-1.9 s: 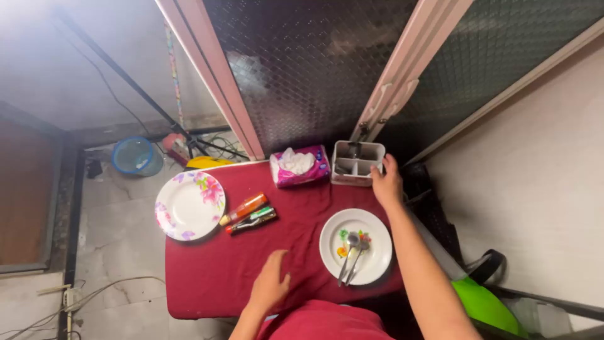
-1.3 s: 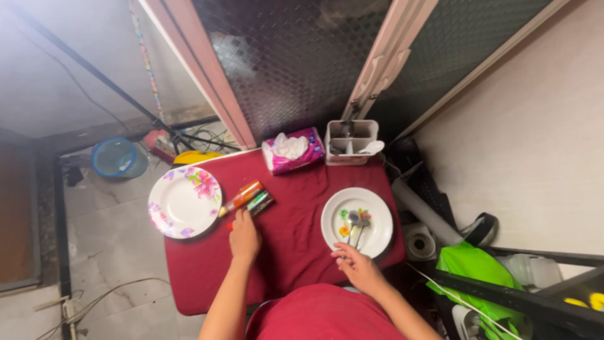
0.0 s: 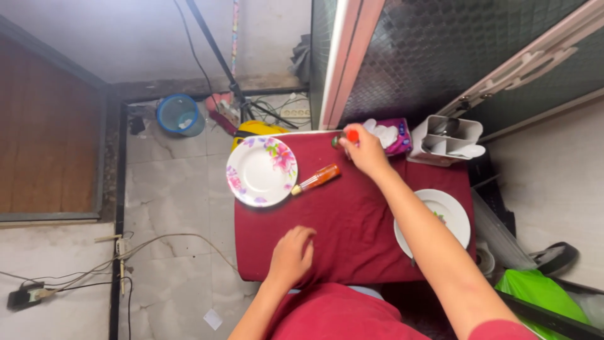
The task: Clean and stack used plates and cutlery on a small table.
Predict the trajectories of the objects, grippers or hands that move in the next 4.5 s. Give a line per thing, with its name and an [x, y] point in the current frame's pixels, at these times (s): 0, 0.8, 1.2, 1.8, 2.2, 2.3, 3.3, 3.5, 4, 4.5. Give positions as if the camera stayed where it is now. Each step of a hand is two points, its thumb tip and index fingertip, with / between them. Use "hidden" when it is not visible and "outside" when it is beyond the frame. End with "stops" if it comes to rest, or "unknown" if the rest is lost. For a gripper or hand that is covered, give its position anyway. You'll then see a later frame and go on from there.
orange sauce bottle with yellow cap: [317, 178] [323, 178] [319, 178] [319, 178] [329, 152] [327, 151] [326, 141] stops
white plate with fruit print: [436, 223] [436, 223] [436, 223] [436, 223] [436, 223] [436, 223] [431, 225] [435, 227] [422, 224] [419, 224]
left hand: [309, 244]/[313, 234] [321, 213]/[312, 188] [320, 209]/[313, 203] [328, 218]/[328, 202] [322, 162]/[328, 145] [323, 155]/[327, 140] [360, 210]/[359, 197] [399, 247]/[398, 225] [398, 253]/[393, 241] [383, 259]/[377, 240]
right hand: [341, 138]/[346, 129] [374, 222]/[382, 200] [403, 277]/[407, 260] [397, 255]/[395, 242] [410, 260]/[408, 247] [412, 260]/[410, 247] [457, 245]/[470, 235] [458, 239]/[464, 229] [447, 226]/[450, 214] [440, 229]/[444, 215]

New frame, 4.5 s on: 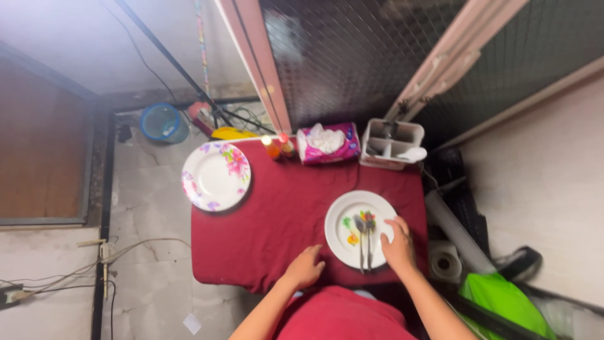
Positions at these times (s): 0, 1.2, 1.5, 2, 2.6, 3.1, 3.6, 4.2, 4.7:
crumpled white tissue: hidden [285, 236] [296, 185] [239, 268] [261, 231] [305, 191] [234, 249] [227, 287] [262, 258]
left hand: [322, 264]/[320, 245] [283, 236]/[289, 229] [255, 250]/[252, 234] [207, 264]/[199, 246] [205, 261]/[203, 247] [195, 254]/[195, 241] [194, 253]/[195, 240] [197, 254]/[197, 242] [197, 252]/[199, 244]
right hand: [382, 235]/[387, 221] [281, 245]/[278, 232] [305, 193]/[302, 185] [247, 273]/[246, 265] [269, 236]/[270, 230] [310, 196]/[309, 190] [244, 252]/[240, 247] [238, 288]/[235, 287] [270, 263]/[267, 258]

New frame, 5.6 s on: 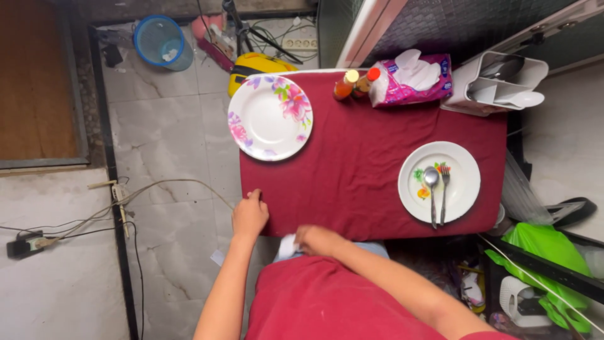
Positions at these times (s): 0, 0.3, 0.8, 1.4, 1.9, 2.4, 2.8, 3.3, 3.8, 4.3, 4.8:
white plate with fruit print: [439, 182] [439, 182] [439, 182] [445, 180] [438, 177] [385, 190] [370, 186] [378, 183] [400, 185] [406, 185] [406, 185]
metal spoon: [432, 190] [432, 190] [432, 190] [432, 190] [432, 190] [432, 190] [432, 190] [432, 190] [432, 190] [375, 190] [381, 178]
metal fork: [444, 191] [444, 191] [444, 191] [444, 191] [444, 191] [444, 191] [444, 191] [444, 191] [444, 191] [444, 191] [399, 187]
crumpled white tissue: [289, 246] [356, 119] [294, 243] [501, 187] [502, 193] [453, 182] [462, 179] [462, 164] [542, 171] [475, 201] [509, 210]
left hand: [261, 203]/[259, 191] [261, 206]/[259, 193] [263, 207]/[259, 194] [350, 214]/[344, 190] [415, 189]/[406, 181] [364, 209]/[361, 201] [354, 207]/[350, 200] [360, 202]/[353, 197] [380, 204]/[368, 187] [385, 200]/[376, 186] [399, 196]/[388, 194]
right hand: [305, 243]/[298, 239] [361, 132]/[359, 119] [310, 243]/[300, 241] [498, 195]/[504, 185] [502, 204]/[502, 192] [448, 201]/[440, 191] [470, 184]/[462, 179] [466, 179]/[463, 168] [542, 175]/[543, 168] [486, 202]/[479, 196] [516, 218]/[516, 208]

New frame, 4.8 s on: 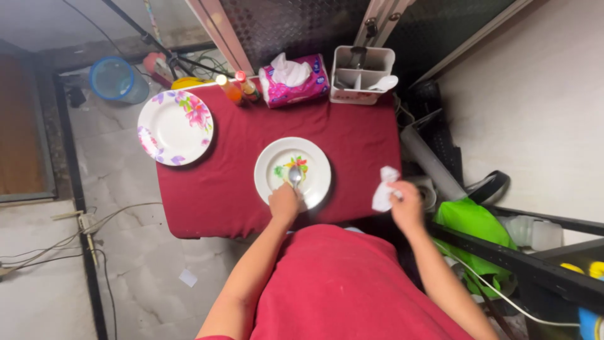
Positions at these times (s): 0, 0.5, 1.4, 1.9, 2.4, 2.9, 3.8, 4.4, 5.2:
metal spoon: [294, 178] [277, 184] [272, 207] [281, 223] [251, 207] [246, 217] [234, 197] [229, 192] [235, 175]
metal fork: [298, 181] [279, 202] [258, 239] [269, 252] [238, 235] [249, 236] [223, 226] [214, 218] [216, 155]
crumpled white tissue: [385, 189] [319, 200] [313, 167] [346, 137] [317, 172] [307, 203] [317, 177] [308, 188] [314, 167]
left hand: [296, 190]/[287, 189] [289, 202]/[285, 199] [287, 227]/[284, 224] [297, 241]/[290, 240] [284, 226]/[275, 226] [283, 227]/[268, 230] [269, 224]/[264, 215] [264, 218]/[259, 209] [259, 183]/[250, 184]
right hand: [392, 196]/[389, 185] [336, 213]/[322, 197] [328, 179]/[312, 165] [344, 156]/[339, 145] [330, 187]/[317, 177] [316, 213]/[312, 191] [322, 188]/[317, 173] [314, 198]/[307, 186] [314, 186]/[310, 166]

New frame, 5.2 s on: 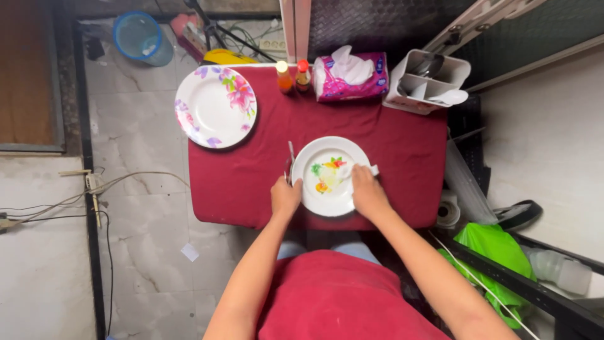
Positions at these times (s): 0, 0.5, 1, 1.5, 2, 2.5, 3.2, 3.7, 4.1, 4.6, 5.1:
metal fork: [292, 157] [293, 155] [297, 155] [296, 159] [296, 158] [298, 159] [302, 157] [297, 157] [301, 159] [305, 157] [296, 157]
crumpled white tissue: [359, 171] [319, 158] [312, 176] [322, 194] [343, 184] [345, 179] [341, 185] [315, 185] [381, 165] [313, 167] [363, 190]
left hand: [299, 179]/[288, 178] [300, 181]/[294, 186] stops
right hand: [355, 190]/[354, 169] [321, 181]/[322, 156] [310, 199]/[310, 175] [313, 218]/[325, 190] [337, 212]/[341, 185] [333, 199]/[343, 176] [327, 209]/[341, 184] [314, 203]/[310, 181] [375, 177]/[367, 166] [317, 187]/[312, 160] [338, 218]/[353, 192]

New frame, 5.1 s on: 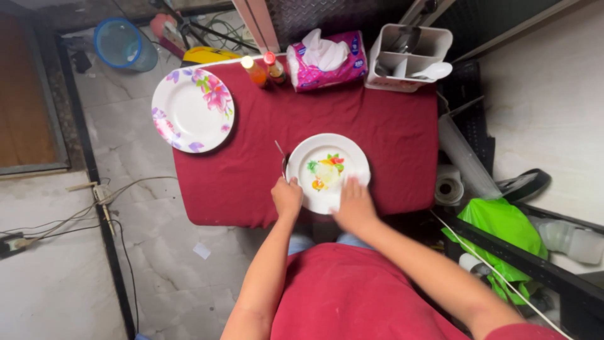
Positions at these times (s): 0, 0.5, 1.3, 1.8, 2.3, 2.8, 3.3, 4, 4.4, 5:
white plate with fruit print: [327, 174] [325, 167] [332, 162] stops
metal spoon: [285, 167] [281, 166] [335, 176] [317, 179] [327, 171] [331, 163] stops
metal fork: [281, 153] [277, 154] [344, 183] [345, 179] [337, 165] [338, 163] [336, 169] stops
crumpled white tissue: [355, 179] [316, 198] [350, 208] [343, 205] [337, 193] [338, 192] [355, 193] [331, 115] [326, 46] [323, 45]
left hand: [294, 177]/[289, 183] [294, 175]/[289, 180] [332, 192]/[336, 193] [316, 190]/[315, 189] [327, 180]/[325, 178] [333, 175]/[333, 170] [327, 190]/[319, 179] [324, 129]/[319, 120] [324, 109]/[317, 74] [299, 188]/[300, 171]
right hand: [331, 211]/[345, 182] [331, 208]/[316, 198] [349, 196]/[343, 193] [339, 189]/[341, 192] [338, 178]/[336, 170] [337, 176]/[333, 170] [359, 180]/[356, 175] [336, 120]/[336, 104] [324, 45]/[321, 38] [314, 68]/[310, 54]

